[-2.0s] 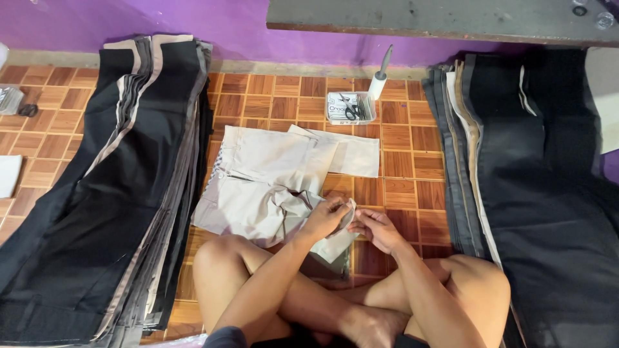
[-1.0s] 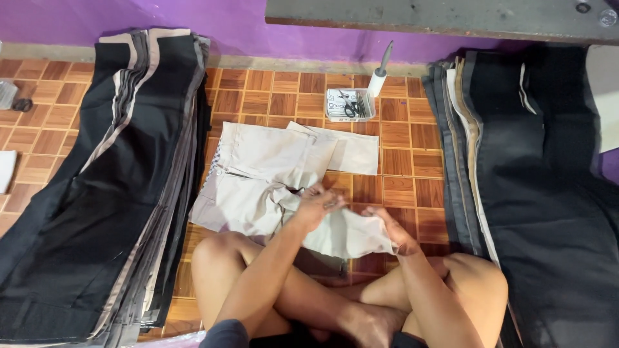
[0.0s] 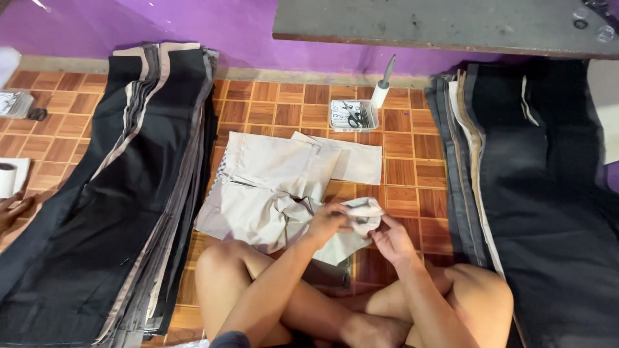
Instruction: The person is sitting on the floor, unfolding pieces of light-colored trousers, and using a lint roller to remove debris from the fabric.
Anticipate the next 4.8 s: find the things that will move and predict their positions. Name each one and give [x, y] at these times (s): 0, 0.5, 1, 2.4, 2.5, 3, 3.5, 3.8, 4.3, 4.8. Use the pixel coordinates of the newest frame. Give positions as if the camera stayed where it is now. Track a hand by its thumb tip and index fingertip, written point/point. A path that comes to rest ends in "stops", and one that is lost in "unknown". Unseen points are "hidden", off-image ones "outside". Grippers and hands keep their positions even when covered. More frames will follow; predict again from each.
light beige trousers: [288, 192] [288, 192] [286, 189] [285, 191] [286, 191] [288, 191] [293, 192] [290, 209] [294, 205] [289, 212]
left hand: [348, 216]/[350, 210] [348, 210]/[345, 213] [353, 212]/[352, 214] [347, 231]/[340, 226] [341, 220]/[337, 214] [342, 228]/[343, 229] [341, 216]/[341, 217] [347, 210]/[352, 202] [322, 211]/[323, 191] [357, 220]/[358, 191]
right hand: [383, 215]/[381, 211] [360, 216]/[360, 221] [373, 208]/[365, 214] [346, 228]/[348, 224] [363, 224]/[357, 225] [399, 198]/[396, 192] [369, 186]/[368, 187] [363, 278]/[360, 281] [432, 217]/[442, 216] [370, 244]/[363, 237]

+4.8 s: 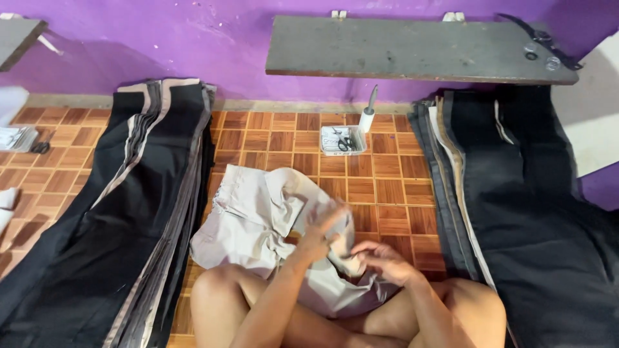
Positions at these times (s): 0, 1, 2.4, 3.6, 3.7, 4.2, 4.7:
left hand: [345, 235]/[345, 208] [352, 234]/[329, 251] [342, 227]/[337, 235] [344, 228]/[343, 227] [343, 228]/[343, 227] [330, 217]/[333, 219] [358, 262]/[358, 255]
right hand: [360, 259]/[353, 252] [382, 226]/[378, 224] [362, 245]/[357, 237] [370, 232]/[368, 230] [370, 232]/[368, 231] [376, 226]/[378, 231] [371, 237]/[368, 237]

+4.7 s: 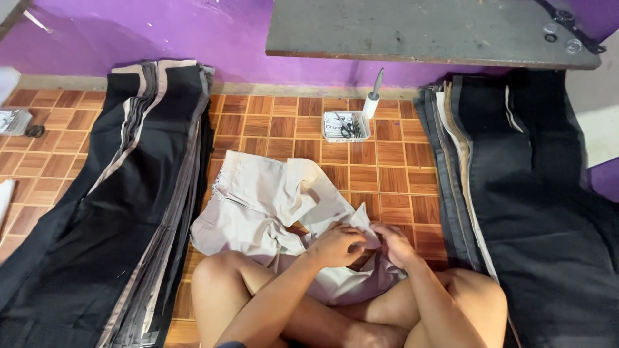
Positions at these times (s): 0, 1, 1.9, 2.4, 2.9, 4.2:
left hand: [362, 250]/[362, 243] [353, 237]/[349, 233] [366, 213]/[355, 218] [355, 226]/[351, 231] [327, 203]/[334, 202] [339, 220]/[349, 216]
right hand: [376, 225]/[372, 225] [372, 225]/[372, 225] [384, 211]/[360, 219] [375, 213]/[360, 228] [372, 224]/[367, 224] [365, 229]/[364, 222]

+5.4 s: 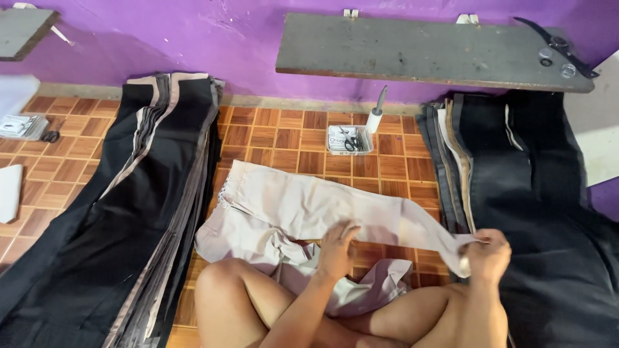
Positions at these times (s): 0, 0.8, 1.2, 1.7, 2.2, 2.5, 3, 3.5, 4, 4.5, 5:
light beige trousers: [295, 220] [271, 203] [280, 226] [282, 219] [279, 221] [280, 222] [280, 221] [281, 222] [289, 209] [290, 207] [295, 204]
left hand: [350, 248]/[358, 229] [301, 209]/[302, 209] [338, 232]/[327, 241] [324, 222]/[318, 203] [336, 227]/[332, 208] [344, 238]/[334, 210] [340, 238]/[334, 211] [342, 243]/[335, 210] [334, 228]/[332, 197] stops
right hand: [477, 250]/[475, 239] [388, 272]/[385, 256] [431, 239]/[455, 227] [400, 235]/[410, 232] [413, 238]/[411, 237] [422, 238]/[415, 231] [435, 216]/[425, 218] [377, 230]/[374, 214] [400, 222]/[409, 209] [407, 212]/[412, 204] [398, 98]/[398, 104]

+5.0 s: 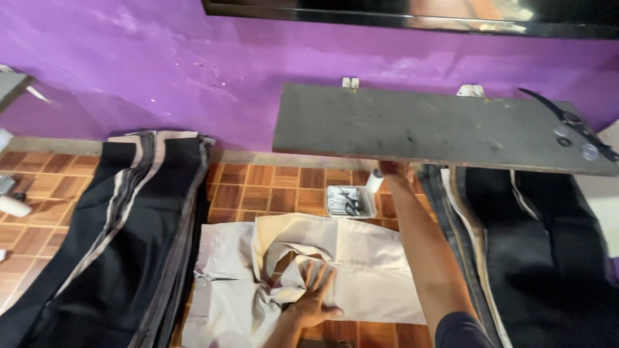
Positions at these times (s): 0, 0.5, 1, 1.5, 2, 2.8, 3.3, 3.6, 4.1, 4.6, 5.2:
light beige trousers: [288, 280] [291, 280] [285, 303] [286, 298] [289, 300] [288, 294] [285, 294] [284, 295] [287, 304] [286, 295] [287, 294]
white lint roller with gray handle: [376, 177] [418, 181] [377, 321] [415, 308] [418, 294] [409, 312] [382, 309] [386, 314] [429, 302] [403, 292] [465, 312]
left hand: [338, 312]/[333, 270] [341, 310]/[335, 269] [351, 327]/[335, 288] [348, 339]/[324, 285] [351, 343]/[324, 283] [349, 341]/[325, 280] [344, 312]/[301, 275] [333, 331]/[303, 283] [341, 347]/[304, 285] [347, 334]/[318, 277] [348, 336]/[320, 275]
right hand: [397, 151]/[397, 156] [425, 197]/[423, 186] [387, 336]/[381, 336] [418, 318]/[411, 321] [412, 312]/[419, 307] [410, 323]/[408, 329] [391, 324]/[386, 330] [394, 329]/[388, 330] [419, 313]/[432, 318] [407, 303]/[400, 304] [451, 311]/[449, 315]

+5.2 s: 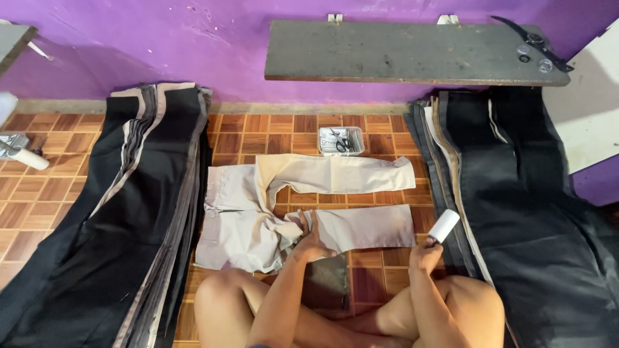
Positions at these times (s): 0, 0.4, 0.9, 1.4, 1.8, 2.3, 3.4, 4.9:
light beige trousers: [282, 226] [286, 225] [323, 214] [321, 209] [319, 211] [318, 213] [319, 215] [319, 200]
white lint roller with gray handle: [437, 235] [426, 217] [512, 196] [424, 202] [348, 230] [371, 224] [400, 245] [419, 193]
left hand: [336, 257]/[310, 210] [347, 251]/[329, 214] [310, 221]/[312, 214] [318, 228]/[305, 203] [322, 256]/[301, 215] [317, 266]/[297, 221] [315, 268]/[296, 220] [318, 241]/[297, 201]
right hand: [426, 235]/[425, 241] [420, 229]/[426, 231] [494, 209]/[504, 208] [421, 212]/[422, 215] [355, 242]/[350, 248] [374, 233]/[371, 238] [397, 252]/[392, 253] [416, 201]/[418, 203]

